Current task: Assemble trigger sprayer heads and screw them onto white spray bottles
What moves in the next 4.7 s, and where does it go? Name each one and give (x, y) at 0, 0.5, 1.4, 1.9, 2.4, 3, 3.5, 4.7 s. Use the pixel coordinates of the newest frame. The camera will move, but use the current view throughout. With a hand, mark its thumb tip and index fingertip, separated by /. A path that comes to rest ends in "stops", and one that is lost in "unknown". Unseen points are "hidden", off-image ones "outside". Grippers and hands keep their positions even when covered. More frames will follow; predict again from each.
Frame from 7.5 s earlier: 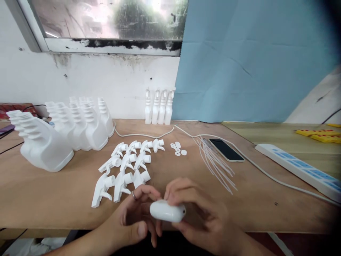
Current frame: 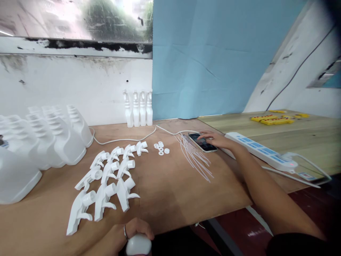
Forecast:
right hand: (206, 142)/(197, 140) (202, 144)/(197, 138) (204, 136)/(198, 135) (200, 135)/(195, 134) (205, 132)/(204, 138) (201, 134)/(197, 136) (204, 143)/(197, 135) (206, 147)/(197, 134)

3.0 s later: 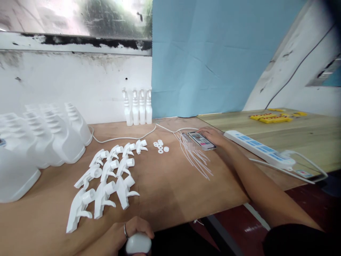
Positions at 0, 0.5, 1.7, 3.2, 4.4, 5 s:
right hand: (201, 132)/(196, 134) (204, 141)/(196, 133) (205, 145)/(197, 132) (204, 144)/(197, 133) (200, 136)/(199, 136) outside/(141, 231)

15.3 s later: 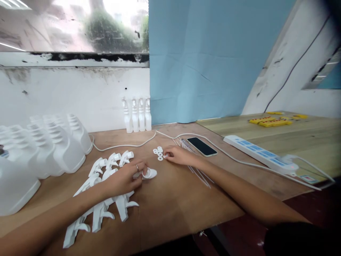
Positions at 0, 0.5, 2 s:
small white round gasket: (166, 156) (152, 163) (165, 155)
left hand: (139, 178)/(144, 176) (147, 180)/(147, 170) (147, 183)/(148, 177)
right hand: (167, 157)/(165, 158) (156, 163)/(152, 164) (166, 150)/(165, 151)

